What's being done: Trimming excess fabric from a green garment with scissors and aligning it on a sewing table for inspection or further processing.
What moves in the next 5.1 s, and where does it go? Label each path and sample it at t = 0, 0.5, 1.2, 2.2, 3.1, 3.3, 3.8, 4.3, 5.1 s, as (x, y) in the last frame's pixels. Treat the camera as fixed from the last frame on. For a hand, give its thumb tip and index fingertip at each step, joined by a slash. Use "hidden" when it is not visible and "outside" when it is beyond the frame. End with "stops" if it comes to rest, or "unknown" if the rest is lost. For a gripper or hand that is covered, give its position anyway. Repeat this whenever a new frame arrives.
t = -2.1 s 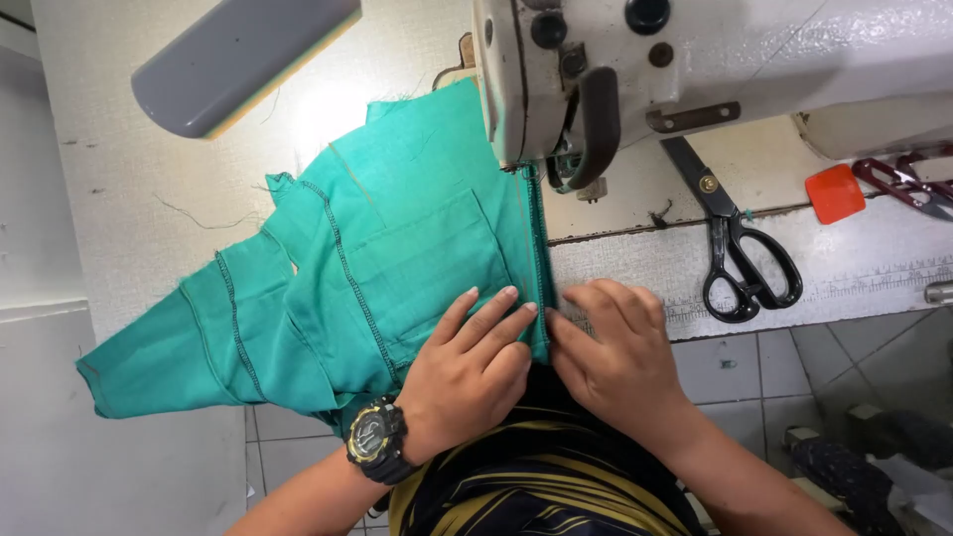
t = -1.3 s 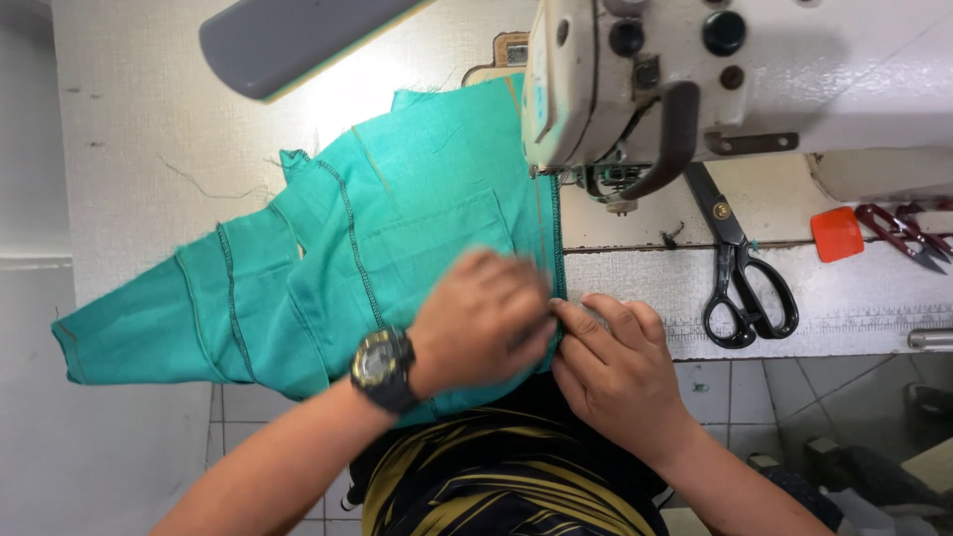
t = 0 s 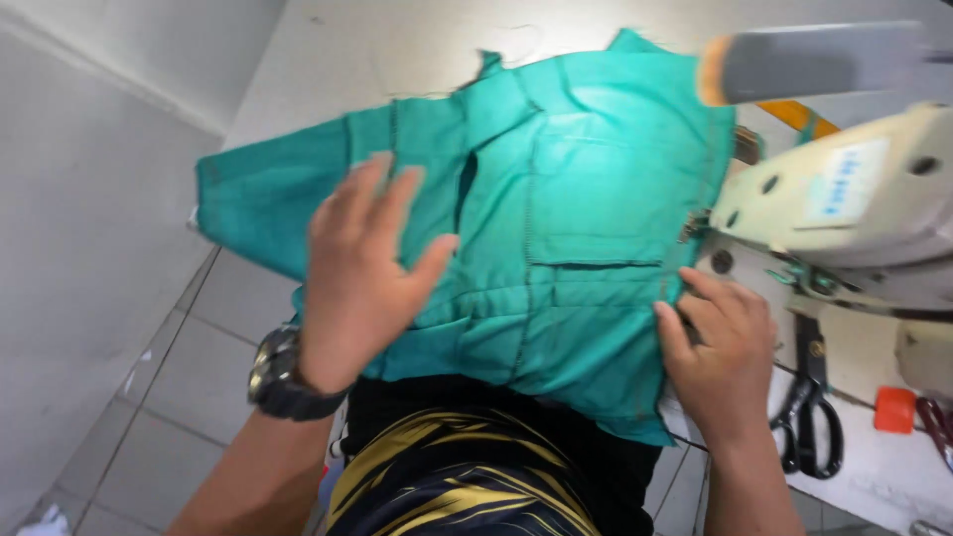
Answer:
green garment: (499, 246) (465, 197) (518, 179) (513, 179) (502, 174) (485, 168) (474, 181) (462, 196) (476, 161)
left hand: (450, 238)/(417, 172) (420, 133)/(348, 22) (648, 377)/(636, 371) (650, 329)/(676, 298) (661, 249)/(685, 221) (656, 244)/(680, 209) outside (620, 104)/(672, 97) (571, 183)/(569, 192)
right hand: (660, 304)/(673, 310) (612, 405)/(612, 398) (658, 364)/(662, 343) (675, 356)/(677, 355) (705, 281)/(690, 290) (710, 280)/(701, 276) (687, 326)/(697, 298) (797, 270)/(804, 277) (852, 236)/(850, 226)

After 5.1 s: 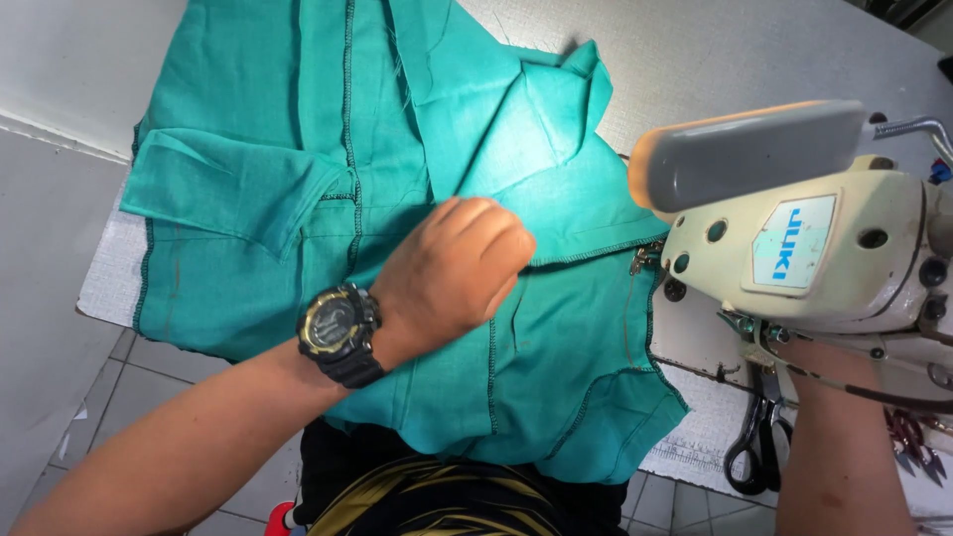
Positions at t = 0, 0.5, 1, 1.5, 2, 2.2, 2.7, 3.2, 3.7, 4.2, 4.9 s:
green garment: (410, 231) (419, 227) (421, 244) (409, 245) (412, 244) (407, 242) (449, 248) (438, 228) (443, 232) (456, 233) (482, 243)
left hand: (516, 248)/(514, 257) (436, 251)/(433, 304) (491, 333)/(497, 335) (480, 351)/(480, 363) (451, 322)/(436, 329) (440, 314)/(418, 331) (423, 293)/(398, 237) (417, 283)/(367, 183) (437, 255)/(404, 163) (645, 533)/(643, 413) (593, 417)/(592, 417)
right hand: (796, 260)/(794, 250) (740, 328)/(738, 325) (583, 315)/(605, 287) (614, 290)/(593, 273) (593, 273)/(587, 274) (591, 276)/(589, 279) (677, 391)/(680, 379) (743, 364)/(727, 381) (647, 388)/(670, 363) (627, 437)/(621, 447) (618, 421)/(630, 388)

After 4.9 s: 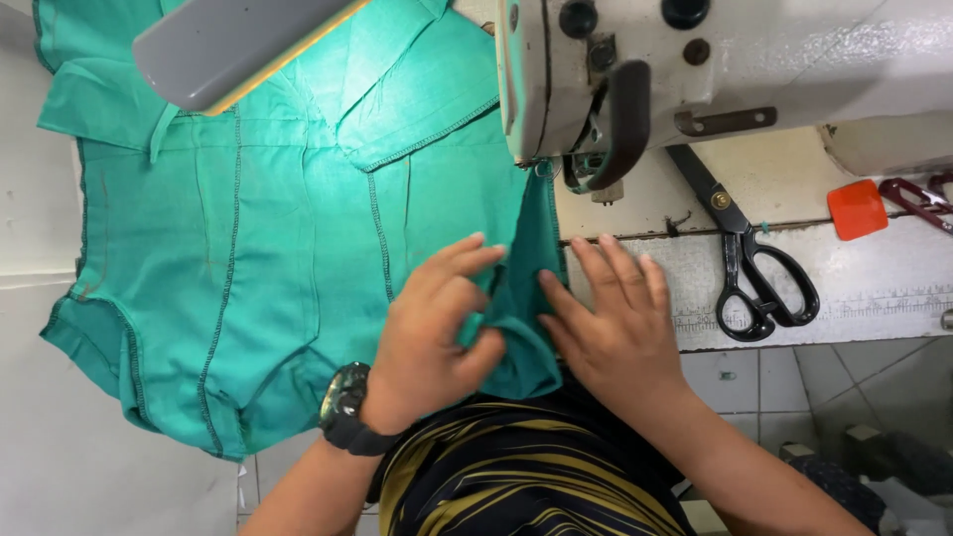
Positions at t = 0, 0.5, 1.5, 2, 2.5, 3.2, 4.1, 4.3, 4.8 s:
green garment: (305, 201) (318, 200) (295, 207) (293, 206) (281, 212) (330, 170) (299, 171) (298, 167) (306, 166)
left hand: (489, 317)/(479, 316) (548, 322)/(546, 312) (545, 324)/(540, 280) (520, 287)/(529, 241) (475, 114)/(464, 119) (526, 175)/(467, 110) (534, 246)/(524, 236) (521, 246)/(517, 243) (390, 302)/(381, 289)
right hand: (545, 312)/(543, 277) (577, 324)/(558, 295) (580, 320)/(565, 305) (558, 278)/(548, 265) (529, 245)/(526, 223) (519, 235)/(513, 220) (544, 261)/(544, 246) (539, 264)/(551, 250) (533, 268)/(549, 256)

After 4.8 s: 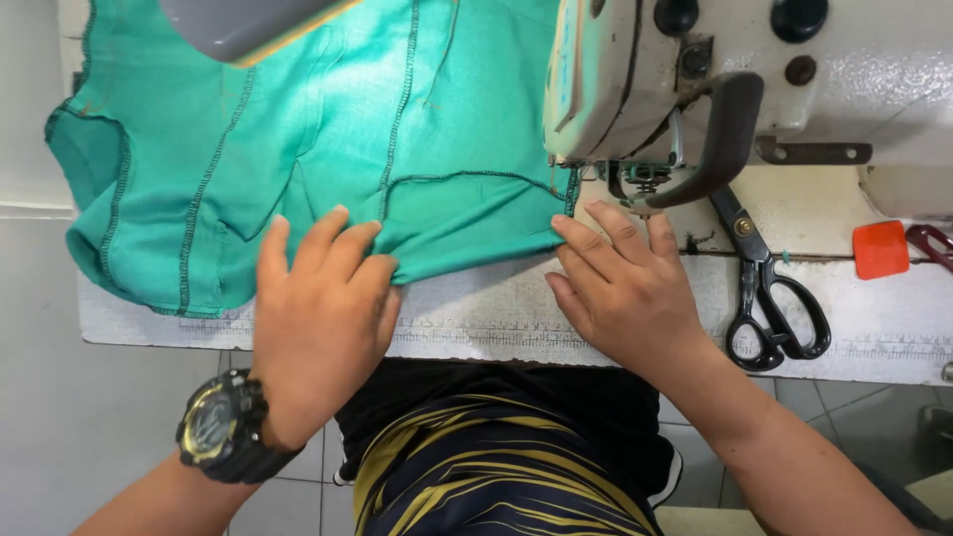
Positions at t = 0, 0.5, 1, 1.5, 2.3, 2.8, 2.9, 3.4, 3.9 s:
green garment: (320, 134) (305, 141) (310, 149) (308, 150) (310, 150) (297, 148) (296, 144) (293, 135) (292, 136)
left hand: (394, 288)/(387, 274) (378, 262)/(363, 297) (548, 254)/(546, 249) (544, 245)/(535, 250) (547, 250)/(545, 245) (533, 226)/(530, 222) (534, 207)/(525, 205) (540, 204)/(523, 203) (533, 223)/(542, 204)
right hand: (547, 270)/(565, 259) (547, 271)/(561, 257) (556, 267)/(559, 251) (567, 272)/(569, 251) (566, 262)/(571, 253) (550, 241)/(556, 228) (551, 226)/(556, 219) (581, 225)/(582, 205) (554, 229)/(556, 200)

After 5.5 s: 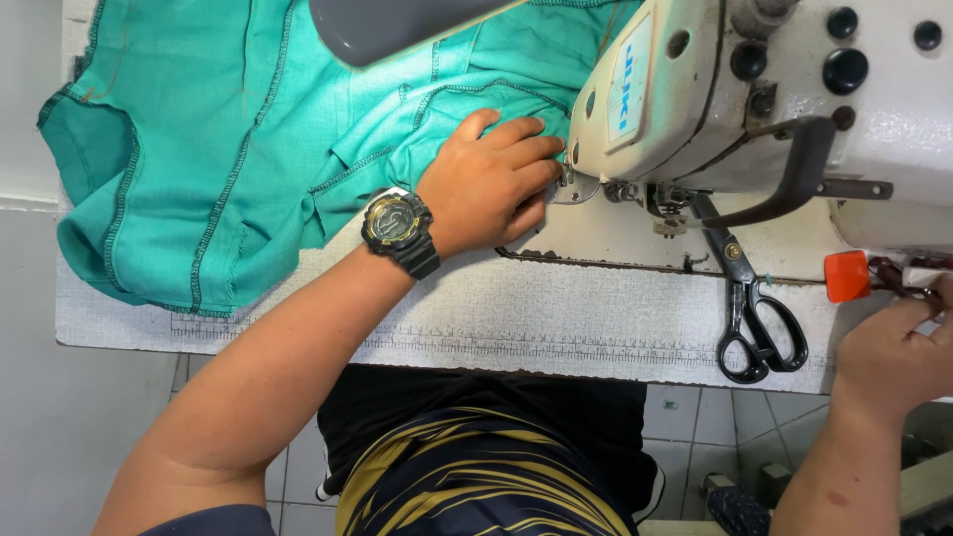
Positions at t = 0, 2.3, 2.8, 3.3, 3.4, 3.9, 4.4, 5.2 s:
green garment: (313, 112) (229, 142) (238, 189) (225, 199) (220, 198) (226, 204) (228, 209) (270, 196)
black tailor's scissors: (740, 280) (740, 280) (731, 298) (489, 391) (474, 386) (494, 397) (477, 388) (622, 364)
dark red thread snips: (901, 278) (894, 302) stops
left hand: (545, 188)/(553, 172) (471, 249)/(417, 166) (440, 276)/(458, 249) (384, 279)/(372, 255) (383, 279)/(371, 255) (395, 296)/(384, 267) (394, 302)/(389, 283) (275, 204)/(281, 149)
right hand: (935, 303)/(937, 279) (803, 364)/(796, 338) (738, 373)/(756, 326) (529, 475)/(525, 407) (506, 465)/(503, 400) (529, 492)/(527, 420) (500, 476)/(506, 405) (630, 475)/(646, 394)

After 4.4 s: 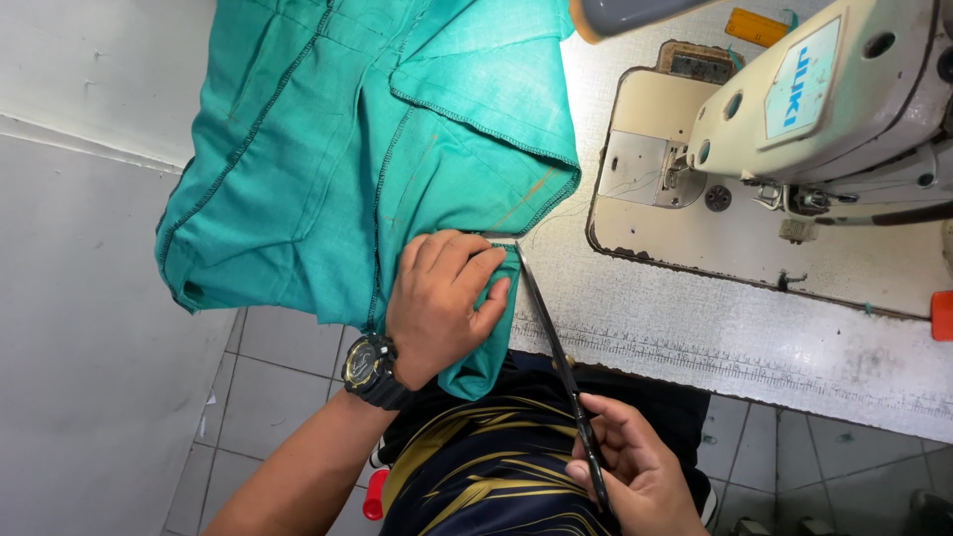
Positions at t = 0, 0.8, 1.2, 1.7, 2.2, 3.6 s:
green garment: (372, 171) (407, 165) (398, 158) (407, 130) (432, 200) (485, 264)
black tailor's scissors: (566, 372) (702, 373) (591, 335) (800, 328) (850, 318) (850, 318)
left hand: (504, 277)/(502, 258) (409, 172)/(425, 121) (435, 149)/(425, 147) (552, 271)/(558, 235) (462, 330)/(435, 259) (362, 201)/(340, 177)
right hand: (573, 464)/(581, 397) (696, 488)/(720, 409) (601, 439)/(611, 372) (755, 417)/(799, 368) (595, 366)/(586, 316) (471, 105)/(510, 94)

